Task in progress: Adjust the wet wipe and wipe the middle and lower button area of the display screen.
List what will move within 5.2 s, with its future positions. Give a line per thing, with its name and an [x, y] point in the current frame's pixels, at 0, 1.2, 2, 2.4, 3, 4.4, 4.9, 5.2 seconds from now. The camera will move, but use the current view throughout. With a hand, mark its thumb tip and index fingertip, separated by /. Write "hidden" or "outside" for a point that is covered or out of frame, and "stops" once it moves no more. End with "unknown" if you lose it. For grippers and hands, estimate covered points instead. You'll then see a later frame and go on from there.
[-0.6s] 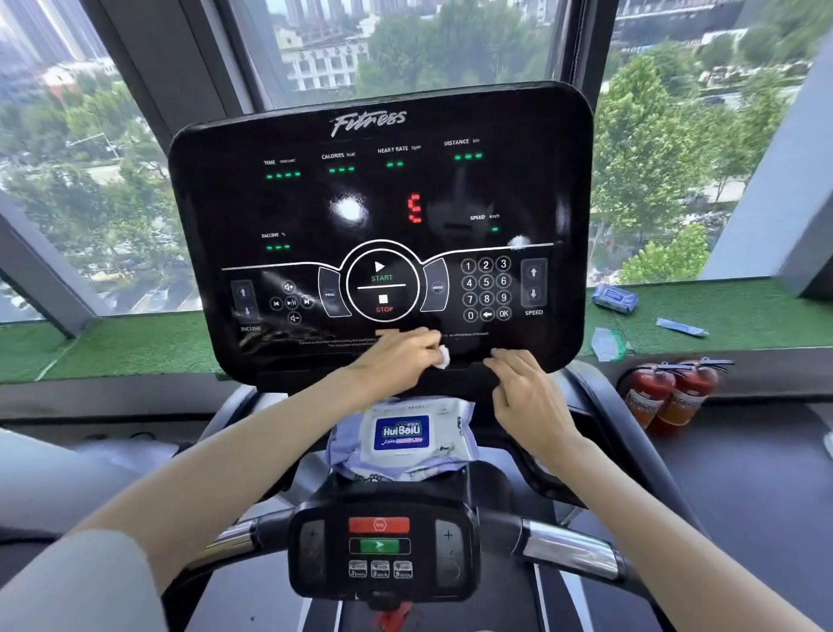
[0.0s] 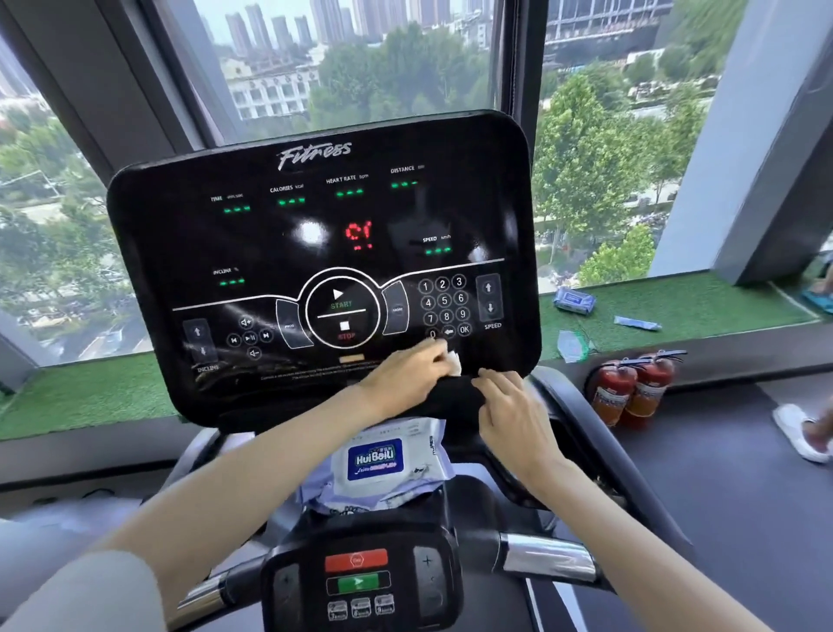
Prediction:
white wet wipe: [452, 362] [359, 233] [417, 258] [407, 298] [377, 285] [312, 332] [370, 305] [272, 264]
left hand: [427, 370]/[452, 370] [362, 263]/[371, 240] [394, 281]/[422, 262] [394, 316]/[414, 299] [357, 306]/[383, 285] [296, 353]/[314, 331] [367, 307]/[371, 295] [263, 277]/[265, 257]
right hand: [496, 418]/[480, 394] [467, 413]/[452, 385] [459, 408]/[451, 394] [426, 391]/[416, 378] [403, 405]/[384, 361] [353, 429]/[350, 398] [416, 402]/[406, 369] [433, 392]/[423, 366]

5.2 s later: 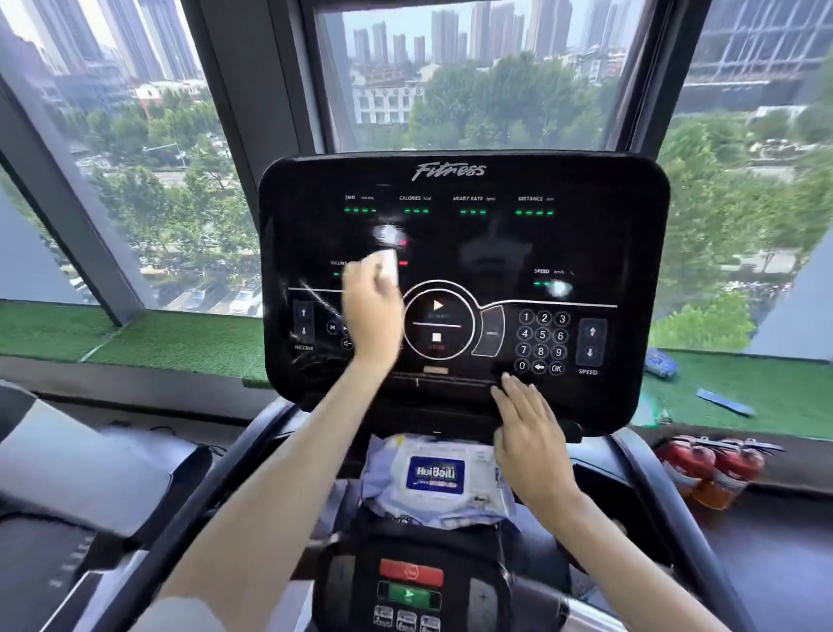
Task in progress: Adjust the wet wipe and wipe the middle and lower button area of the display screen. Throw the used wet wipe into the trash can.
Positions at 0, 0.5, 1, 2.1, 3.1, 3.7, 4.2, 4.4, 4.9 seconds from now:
white wet wipe: [388, 266] [541, 313] [487, 341] [417, 211] [525, 320] [641, 472] hidden hidden hidden
left hand: [378, 276]/[383, 258] [538, 311]/[546, 301] [486, 341]/[481, 337] [417, 226]/[424, 217] [541, 323]/[524, 329] [644, 472]/[664, 455] unknown
right hand: [514, 425]/[505, 395] [548, 449]/[534, 405] [553, 472]/[534, 426] [522, 418]/[504, 344] [574, 382]/[573, 352] [653, 491]/[664, 493] unknown

